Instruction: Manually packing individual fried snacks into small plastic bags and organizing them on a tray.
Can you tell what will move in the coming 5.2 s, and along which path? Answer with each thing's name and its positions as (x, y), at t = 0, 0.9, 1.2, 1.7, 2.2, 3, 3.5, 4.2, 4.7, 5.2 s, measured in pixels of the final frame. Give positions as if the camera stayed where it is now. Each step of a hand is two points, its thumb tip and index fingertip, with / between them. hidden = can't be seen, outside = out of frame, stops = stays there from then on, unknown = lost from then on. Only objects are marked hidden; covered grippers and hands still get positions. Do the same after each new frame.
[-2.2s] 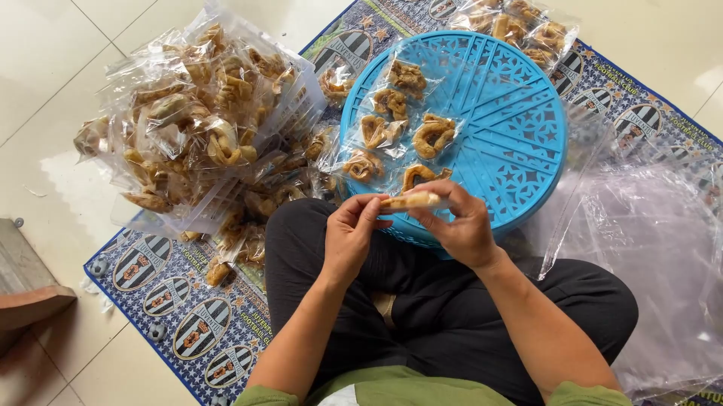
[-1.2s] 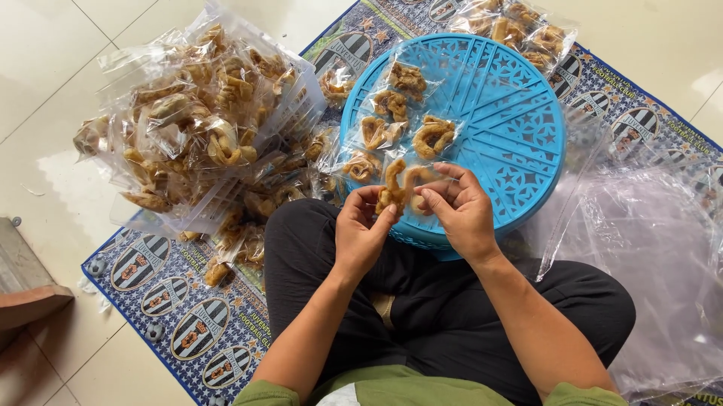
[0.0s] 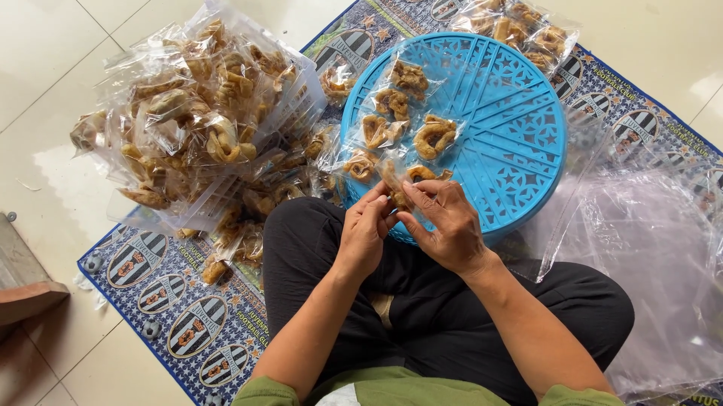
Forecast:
small clear packet with twisted golden fried snack: (396, 194) (407, 211) (418, 208) (436, 203) (434, 198) (434, 199) (425, 208) (425, 201) stops
left hand: (382, 197)/(390, 172) (399, 203)/(410, 180) (409, 212)/(417, 196) (418, 176)/(410, 162) (420, 185)/(422, 162) (426, 193)/(431, 181) (421, 197)/(420, 192) (404, 188)/(416, 176) (403, 190)/(414, 166) (404, 192)/(412, 166)
right hand: (400, 211)/(405, 183) (436, 196)/(435, 183) (499, 164)/(494, 166) (475, 174)/(497, 177) (472, 183)/(481, 165) (465, 186)/(469, 178) (457, 187)/(458, 180) (460, 194)/(460, 175) (459, 191)/(468, 159) (457, 193)/(464, 183)

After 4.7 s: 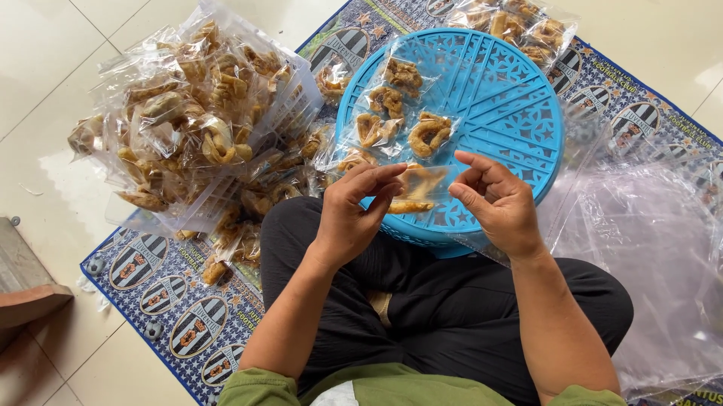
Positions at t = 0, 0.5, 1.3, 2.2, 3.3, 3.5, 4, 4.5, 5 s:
small clear packet with twisted golden fried snack: (415, 196) (419, 197) (425, 196) (423, 198) (425, 197) (425, 205) (425, 200) (423, 200) (428, 205)
left hand: (395, 188)/(405, 164) (396, 191)/(403, 164) (397, 182)/(389, 157) (393, 177)/(391, 168) (404, 185)/(406, 179) (401, 184)/(399, 173) (410, 200)/(406, 167) (403, 194)/(406, 182) (403, 183)/(405, 195)
right hand: (453, 189)/(461, 156) (451, 191)/(457, 180) (459, 186)/(473, 187) (455, 188)/(457, 176) (450, 185)/(452, 180) (456, 185)/(463, 176) (448, 202)/(449, 173) (449, 189)/(447, 181) (454, 184)/(447, 173)

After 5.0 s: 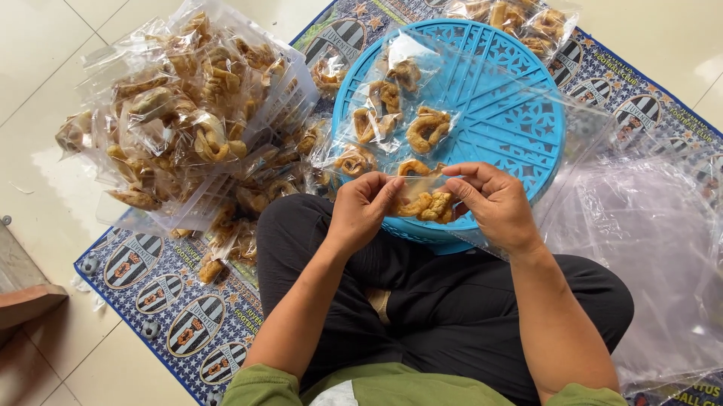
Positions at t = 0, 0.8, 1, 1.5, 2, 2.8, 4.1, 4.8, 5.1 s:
small clear packet with twisted golden fried snack: (426, 203) (673, 129) (637, 171) (566, 157) (482, 133) (425, 81) (400, 66) (397, 58) (402, 63)
large clear plastic bag holding snack packets: (461, 144) (461, 144) (461, 144) (462, 149) (457, 154) (443, 150) (446, 155) (446, 149) (449, 150)
left hand: (401, 180)/(403, 192) (458, 188)/(457, 180) (473, 209)/(462, 196) (515, 239)/(510, 245) (506, 271)/(507, 273) (496, 270)/(492, 269) (425, 145)/(415, 127) (403, 111)/(393, 85) (397, 96)/(380, 60)
right hand: (453, 181)/(446, 169) (702, 143)/(712, 135) (665, 177)/(674, 175) (592, 160)/(589, 152) (505, 134)/(514, 129) (446, 91)/(454, 84) (440, 109)/(432, 81) (399, 124)/(392, 84) (424, 129)/(416, 88)

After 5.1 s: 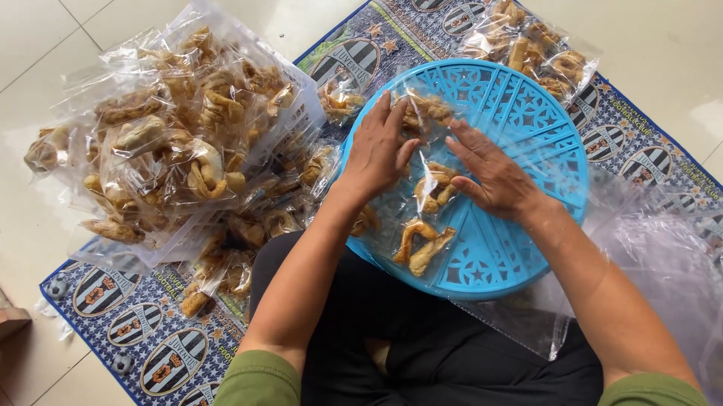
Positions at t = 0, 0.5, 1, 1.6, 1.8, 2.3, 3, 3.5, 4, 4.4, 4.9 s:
small clear packet with V-shaped fried snack: hidden hidden hidden hidden hidden hidden (410, 270) (432, 277) (721, 244) (610, 260) (568, 233)
large clear plastic bag holding snack packets: (472, 206) (473, 206) (476, 201) (483, 194) (486, 199) (479, 217) (491, 233) (491, 233) (491, 233) (478, 211) (483, 215)
left hand: (419, 141)/(404, 102) (413, 144)/(407, 98) (430, 138)/(426, 107) (284, 193)/(287, 190) (276, 194)/(277, 192) (279, 197)/(281, 196) (398, 257)/(394, 244) (411, 255)/(416, 260) (474, 284)/(467, 276) (548, 326)/(571, 320) (555, 328)/(547, 335)
right hand: (448, 183)/(443, 138) (437, 164)/(430, 126) (497, 187)/(494, 146) (651, 217)/(634, 200) (704, 206)/(704, 190) (598, 220)/(592, 208) (451, 277)/(457, 228) (451, 275)/(443, 231) outside (624, 236)/(609, 226) (588, 233)/(580, 198)

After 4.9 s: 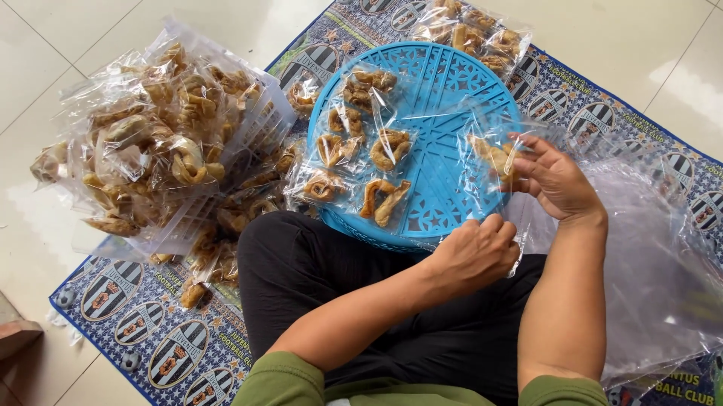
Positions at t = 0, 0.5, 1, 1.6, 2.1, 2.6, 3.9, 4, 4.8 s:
small clear packet with V-shaped fried snack: (496, 161) (432, 131) (416, 121) (408, 119) (406, 121) (403, 118) (400, 107) stops
large clear plastic bag holding snack packets: (426, 159) (411, 169) (408, 166) (412, 169) (413, 168) (414, 166) (424, 157) (433, 157) (422, 159)
left hand: (501, 247)/(496, 255) (494, 269)/(484, 287) (489, 271)/(478, 282) (431, 206)/(423, 165) (399, 191)/(389, 160) (398, 191)/(390, 163) (400, 181)/(385, 146) (375, 180)/(356, 150) (193, 181)/(201, 192)
right hand: (515, 161)/(508, 136) (447, 149)/(453, 132) (421, 131)/(431, 136) (411, 131)/(420, 138) (408, 156)/(406, 146) (409, 150)/(411, 138) (469, 154)/(477, 129) (530, 150)/(532, 137) (522, 125)/(519, 121)

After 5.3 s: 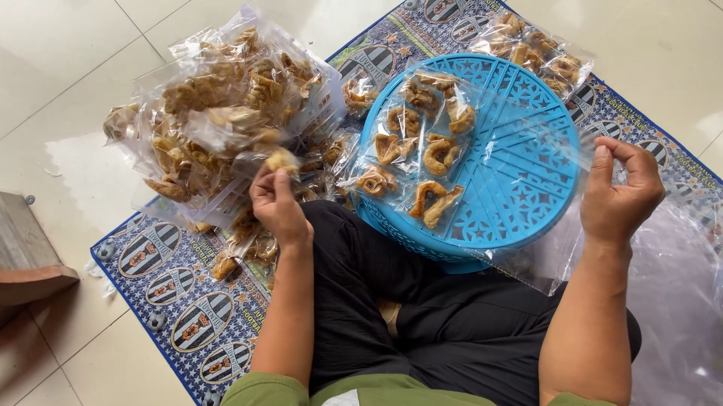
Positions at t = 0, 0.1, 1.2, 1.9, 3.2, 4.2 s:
small clear packet with pale ring-shaped fried snack: (275, 161) (303, 169) (447, 203) (452, 182) (493, 187) (632, 189)
left hand: (281, 170)/(278, 175) (292, 176)/(290, 176) (437, 180)/(431, 165) (433, 177)/(423, 181) (491, 186)/(477, 168) (499, 238)/(496, 244)
right hand: (607, 147)/(603, 141) (606, 146)/(600, 142) (476, 186)/(491, 174) (485, 178)/(487, 181) (491, 202)/(519, 155) (639, 186)/(670, 175)

